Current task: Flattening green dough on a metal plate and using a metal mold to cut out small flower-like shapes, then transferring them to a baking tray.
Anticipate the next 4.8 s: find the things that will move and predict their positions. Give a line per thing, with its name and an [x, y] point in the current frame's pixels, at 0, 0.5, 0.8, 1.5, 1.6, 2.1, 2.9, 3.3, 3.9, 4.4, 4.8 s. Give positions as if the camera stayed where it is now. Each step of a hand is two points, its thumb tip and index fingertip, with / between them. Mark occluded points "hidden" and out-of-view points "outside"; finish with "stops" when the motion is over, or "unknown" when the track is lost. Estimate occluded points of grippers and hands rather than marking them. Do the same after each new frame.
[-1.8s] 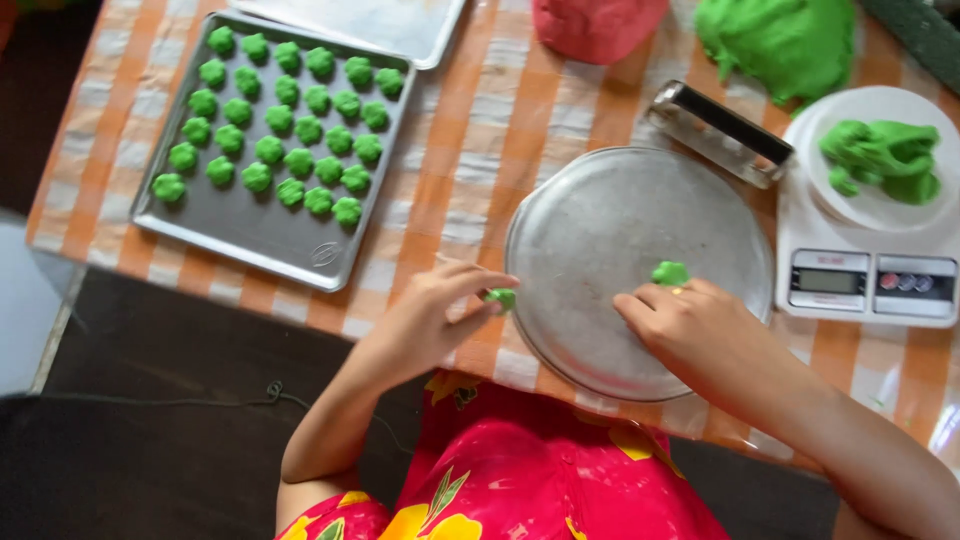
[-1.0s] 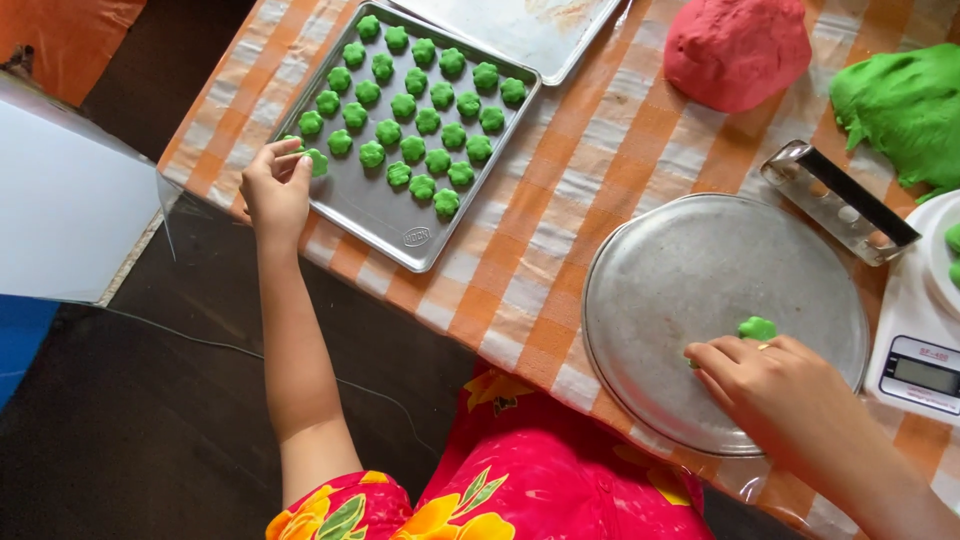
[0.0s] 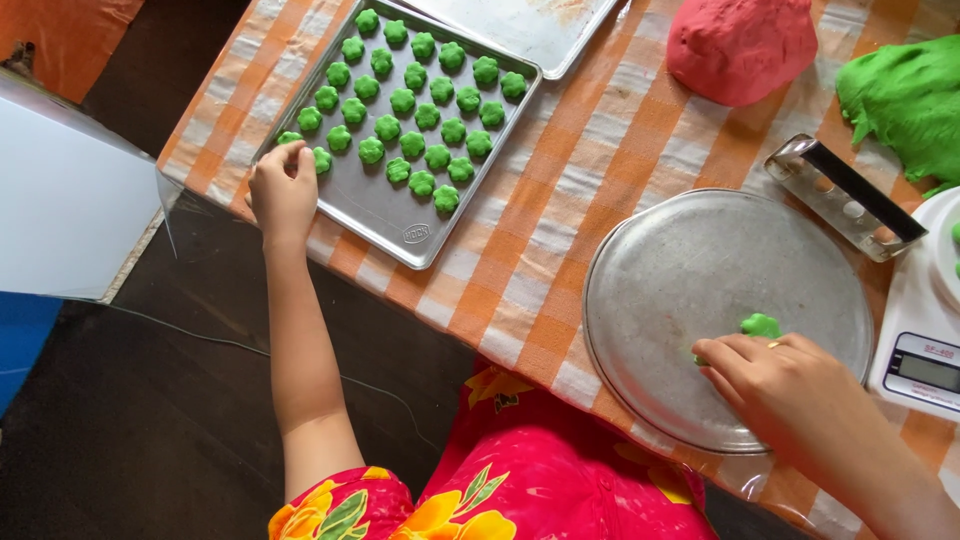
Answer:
green dough flower: [701, 360] [705, 320] [697, 323] [398, 192] [358, 181] stops
green dough flower: [761, 327] [761, 327] [761, 327] [761, 327] [761, 327] [761, 327] [761, 327] [761, 327] [762, 337] [746, 368] [689, 375]
left hand: [306, 153]/[310, 149] [552, 258]/[551, 235] [676, 345]/[687, 280] [398, 203]/[392, 192] [355, 185]/[354, 184] [356, 179]/[353, 180] [359, 178]/[348, 172] [347, 174]/[336, 164] [535, 279]/[547, 276] [691, 395]/[703, 341] [671, 385]/[687, 361]
right hand: [712, 375]/[717, 371] [706, 334]/[703, 303] [705, 342]/[705, 313] [860, 284]/[861, 274] [853, 284]/[851, 274] [819, 300]/[823, 294] [829, 307]/[836, 292] [743, 379]/[773, 308] [747, 363]/[764, 335] [736, 388]/[735, 368] [704, 412]/[689, 368]

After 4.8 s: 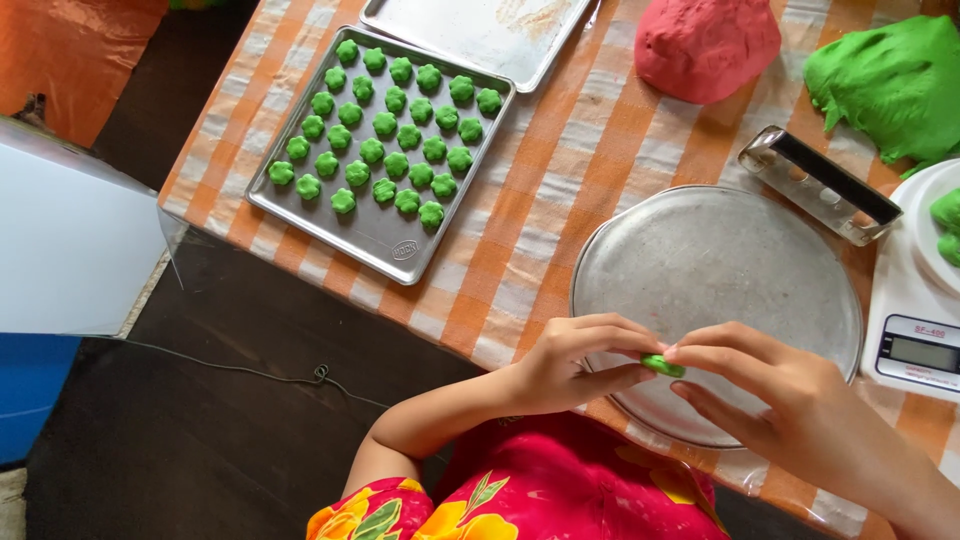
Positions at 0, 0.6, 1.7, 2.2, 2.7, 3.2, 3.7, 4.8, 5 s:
green dough flower: [662, 364] [368, 199] [372, 218] stops
small lump of green dough: [946, 225] [946, 225] [946, 225] [946, 225] outside outside [767, 266] [714, 282] [715, 279]
left hand: [648, 377]/[661, 351] [368, 209]/[363, 197] [371, 225]/[360, 212] [377, 230]/[354, 208] [514, 204]/[507, 176] [690, 222]/[691, 211] [669, 239]/[695, 210] [678, 318]/[691, 309] [662, 313]/[672, 317]
right hand: [684, 401]/[665, 359] [686, 379]/[680, 346] [688, 373]/[691, 340] [716, 360]/[724, 324] [933, 216]/outside outside [738, 254]/[726, 229] [688, 329]/[692, 294] [711, 335]/[691, 315]

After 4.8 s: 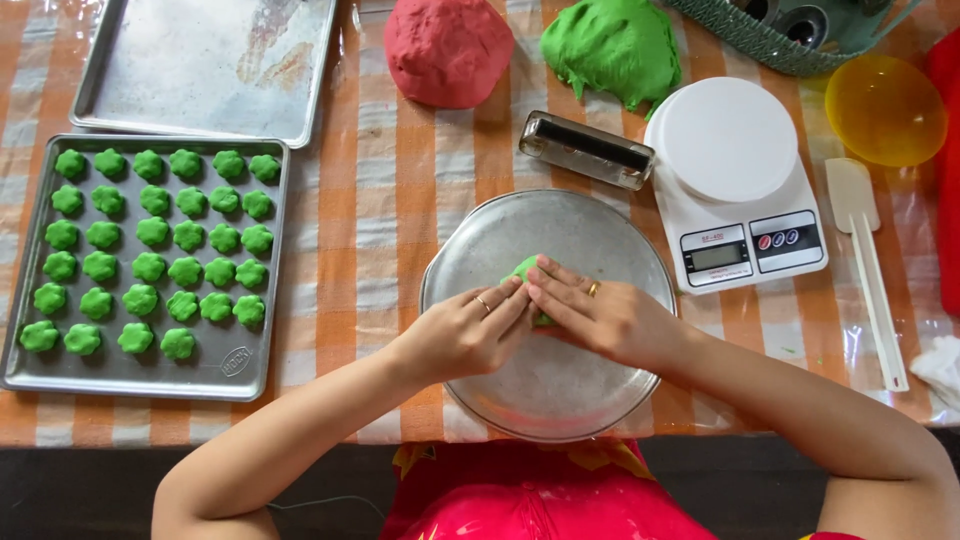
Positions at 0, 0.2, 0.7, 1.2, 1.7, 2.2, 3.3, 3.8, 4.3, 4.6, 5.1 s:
small lump of green dough: [531, 288] [531, 287] [536, 283] [533, 288] [526, 303] [527, 330] [495, 262] [493, 261] [490, 281] stops
left hand: [529, 318]/[537, 305] [515, 320]/[525, 319] [488, 308]/[483, 323] [507, 332]/[509, 331] [526, 347]/[523, 253] [518, 332]/[519, 336] [476, 281]/[481, 239] [480, 277]/[477, 241] [472, 277]/[471, 274] [476, 291]/[472, 225] [442, 286]/[456, 229]
right hand: [542, 325]/[529, 294] [560, 324]/[537, 314] [593, 308]/[574, 315] [562, 301]/[590, 286] [540, 352]/[533, 344] [546, 348]/[528, 335] [494, 278]/[483, 252] [498, 301]/[481, 242] [489, 259]/[485, 268] [505, 268]/[496, 233] [488, 379]/[467, 278]

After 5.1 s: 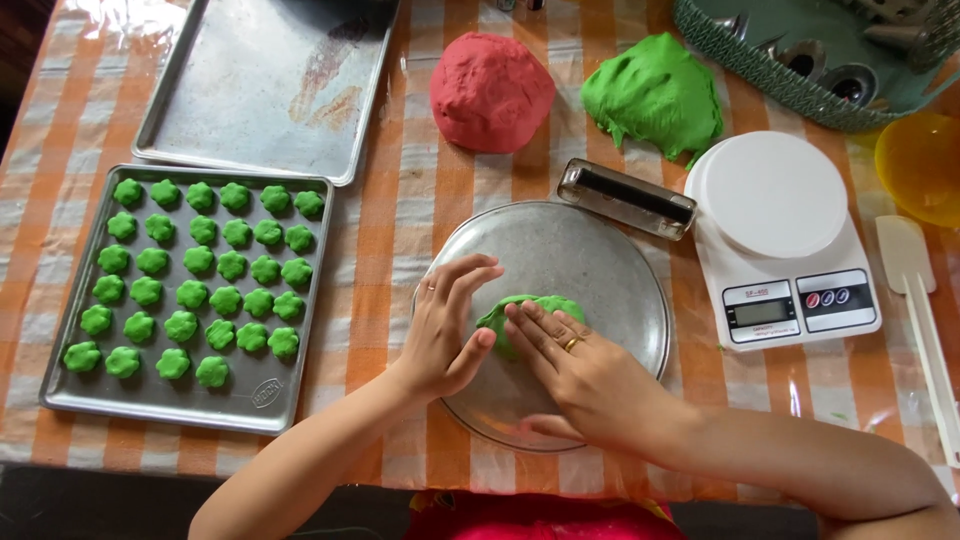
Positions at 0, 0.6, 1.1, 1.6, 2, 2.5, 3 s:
left hand: [487, 335]/[501, 275] [545, 370]/[531, 338] [534, 344]/[531, 328] [524, 343]/[524, 295] [501, 318]/[525, 310] [515, 327]/[502, 281] [525, 343]/[535, 284]
right hand: [523, 427]/[508, 324] [559, 368]/[536, 333] [549, 342]/[537, 314] [549, 328]/[534, 308] [557, 320]/[537, 312] [551, 313]/[536, 269] [526, 415]/[525, 298]

